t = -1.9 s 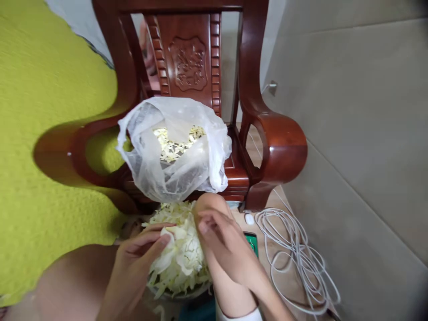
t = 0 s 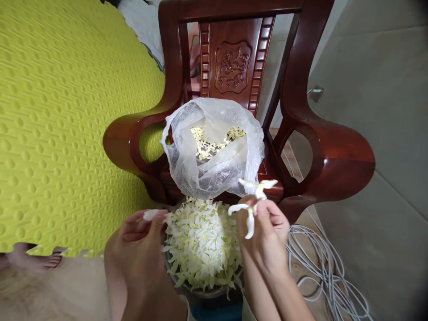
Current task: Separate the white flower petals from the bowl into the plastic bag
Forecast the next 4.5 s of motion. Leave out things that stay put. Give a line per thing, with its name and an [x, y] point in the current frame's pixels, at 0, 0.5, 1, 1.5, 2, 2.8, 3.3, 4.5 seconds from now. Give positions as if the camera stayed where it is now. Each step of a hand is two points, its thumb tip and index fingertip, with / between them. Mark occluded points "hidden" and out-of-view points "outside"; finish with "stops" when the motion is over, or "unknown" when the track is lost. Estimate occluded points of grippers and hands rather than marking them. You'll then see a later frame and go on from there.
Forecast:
white flower: hidden [222, 197] [207, 220] [215, 223] [214, 227] [224, 209] [200, 220] hidden
left hand: [164, 209]/[149, 208] [184, 208]/[181, 201] [206, 216]/[205, 208] [216, 224]/[199, 204] [218, 228]/[197, 210] [188, 209]/[173, 197] [199, 215]/[178, 200] [191, 211]/[172, 199]

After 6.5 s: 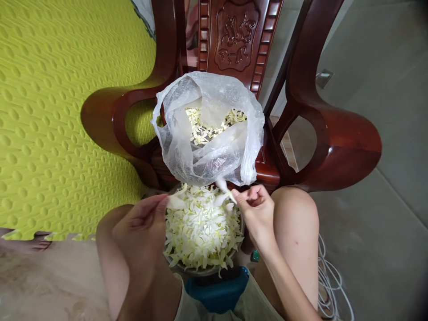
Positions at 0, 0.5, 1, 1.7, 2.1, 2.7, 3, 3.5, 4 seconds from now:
white flower: [225, 193] [197, 200] [211, 208] [220, 206] [218, 207] [234, 195] [225, 200] [232, 206] hidden
left hand: [168, 197]/[165, 196] [190, 204]/[187, 200] [203, 206]/[202, 204] [184, 201]/[170, 204] [173, 196]/[154, 205] [175, 198]/[172, 192] [189, 193]/[180, 188] [199, 203]/[197, 202] [183, 200]/[178, 192]
right hand: [235, 191]/[253, 199] [209, 208]/[210, 198] [210, 217]/[231, 206] [228, 210]/[243, 204] [233, 205]/[251, 209] [246, 198]/[254, 205] [237, 204]/[251, 209] [240, 205]/[257, 210] [225, 206]/[227, 202]

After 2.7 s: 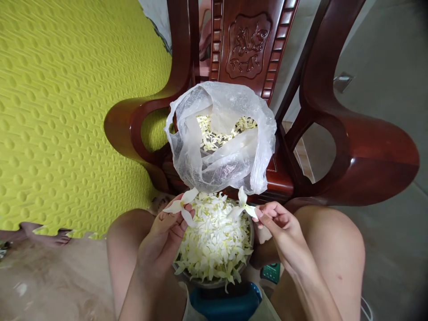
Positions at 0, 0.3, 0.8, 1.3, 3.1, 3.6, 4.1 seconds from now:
white flower: [243, 206] [234, 211] [241, 217] hidden hidden hidden hidden
left hand: [183, 206]/[181, 200] [197, 201]/[188, 195] [206, 212]/[205, 211] [191, 209]/[186, 200] [220, 143]/[214, 148] [221, 149]/[216, 151] unknown
right hand: [256, 210]/[264, 217] [246, 215]/[261, 222] [249, 218]/[268, 224] [234, 217]/[236, 213] unknown

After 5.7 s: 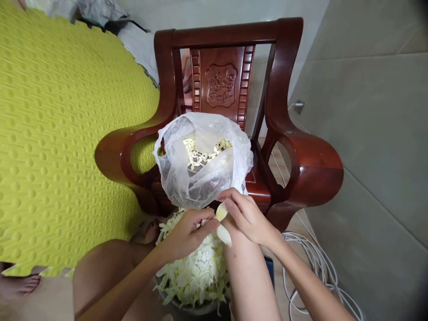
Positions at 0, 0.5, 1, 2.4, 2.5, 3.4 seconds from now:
white flower with yellow center: [221, 220] [213, 220] [208, 207] [210, 196] [212, 196] [231, 207]
left hand: [219, 221]/[203, 235] [214, 218]/[197, 232] [207, 209]/[196, 224] [211, 198]/[200, 216] [211, 197]/[202, 216] [215, 215]/[220, 207]
right hand: [223, 200]/[216, 199] [222, 207]/[231, 220] [217, 189]/[225, 210] [220, 194]/[230, 209] [222, 190]/[227, 207] [230, 199]/[227, 208]

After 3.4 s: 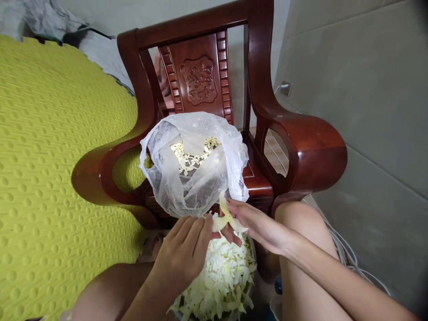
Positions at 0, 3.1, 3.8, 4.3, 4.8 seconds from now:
white flower with yellow center: [227, 218] hidden hidden [181, 207] [158, 204]

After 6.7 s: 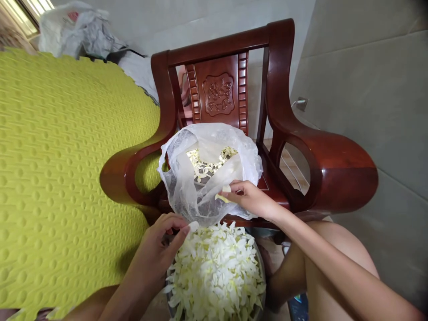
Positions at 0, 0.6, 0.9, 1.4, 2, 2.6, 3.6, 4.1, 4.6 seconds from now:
white flower with yellow center: [223, 194] [213, 211] [210, 213] [213, 218] [208, 216] [217, 210] [210, 223] [209, 221] [218, 209]
left hand: [190, 226]/[189, 235] [192, 226]/[198, 218] [206, 224]/[205, 223] [209, 219]/[208, 221] [201, 216]/[202, 221] [180, 215]/[186, 218] [203, 225]/[205, 232] [176, 214]/[177, 216] [190, 227]/[193, 234]
right hand: [220, 193]/[228, 204] [202, 213]/[226, 216] [203, 219]/[212, 223] [209, 221]/[207, 215] [205, 233]/[209, 216] [219, 203]/[215, 202] [214, 236]/[210, 214] [215, 217]/[218, 215] [221, 205]/[221, 204]

